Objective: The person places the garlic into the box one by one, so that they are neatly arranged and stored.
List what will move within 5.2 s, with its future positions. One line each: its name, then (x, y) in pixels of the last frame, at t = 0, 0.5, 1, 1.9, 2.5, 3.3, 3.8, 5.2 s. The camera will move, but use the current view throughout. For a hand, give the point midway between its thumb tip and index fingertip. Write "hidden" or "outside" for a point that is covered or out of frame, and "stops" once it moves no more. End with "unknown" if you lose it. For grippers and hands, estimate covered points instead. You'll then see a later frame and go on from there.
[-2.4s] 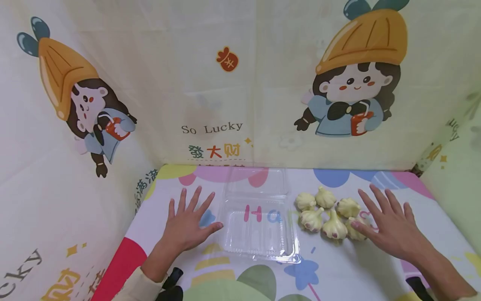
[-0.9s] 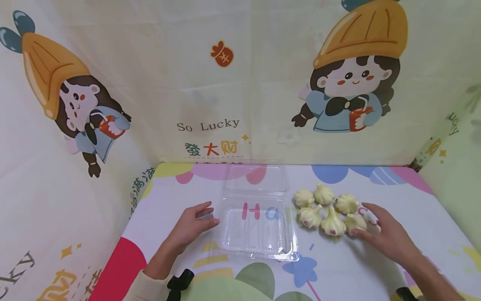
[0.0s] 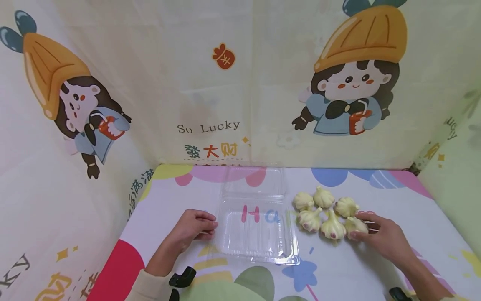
white garlic bulb: (356, 227) (357, 226) (359, 227) (360, 225) (356, 223) (345, 221) (337, 219) (314, 216)
right hand: (355, 227) (358, 227) (359, 226) (360, 226) (357, 223) (345, 222) (335, 219) (314, 216)

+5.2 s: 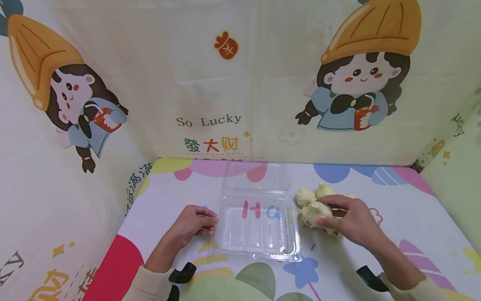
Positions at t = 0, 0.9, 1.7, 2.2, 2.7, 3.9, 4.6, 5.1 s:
white garlic bulb: (319, 214) (304, 213) (289, 213) (283, 212) (277, 212) (262, 211) (258, 211) (254, 210)
right hand: (317, 214) (302, 214) (286, 214) (280, 213) (274, 212) (259, 212) (254, 212) (249, 212)

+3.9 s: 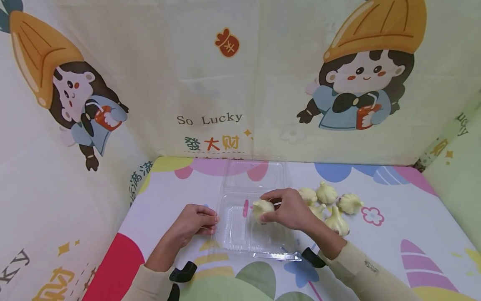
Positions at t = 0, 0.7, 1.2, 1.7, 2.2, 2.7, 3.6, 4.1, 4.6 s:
white garlic bulb: (263, 211) (258, 210) (254, 210) (251, 209) (246, 209) (243, 209) (239, 208) (237, 209) (235, 209)
right hand: (259, 212) (254, 212) (250, 211) (246, 211) (242, 211) (238, 211) (235, 211) (233, 210) (231, 212)

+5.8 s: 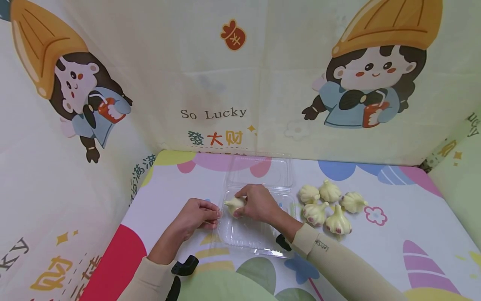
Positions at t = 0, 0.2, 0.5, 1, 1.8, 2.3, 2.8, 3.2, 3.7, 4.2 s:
right hand: (233, 208) (233, 208) (234, 208) (235, 209) (235, 208) (239, 205) (249, 201) (261, 198) (282, 197) (297, 197)

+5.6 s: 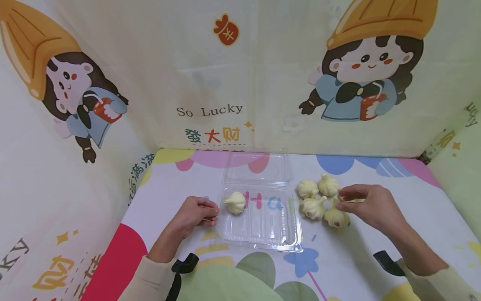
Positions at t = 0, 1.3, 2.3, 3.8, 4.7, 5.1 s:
white garlic bulb with long stem: (336, 217) (335, 217) (342, 212) (348, 206) (346, 202) (342, 199)
right hand: (338, 203) (337, 218) (344, 215) (348, 208) (347, 202) (342, 200)

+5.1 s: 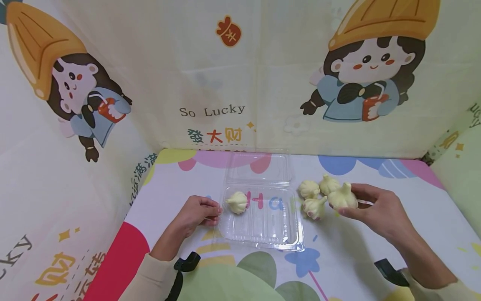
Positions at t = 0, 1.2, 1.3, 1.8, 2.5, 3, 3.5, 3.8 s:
white garlic bulb with long stem: (343, 199) (331, 195) (330, 195) (325, 195) (316, 195) (309, 194) (301, 195) (296, 195)
right hand: (344, 200) (332, 197) (331, 196) (327, 195) (318, 194) (310, 196) (303, 195) (298, 194)

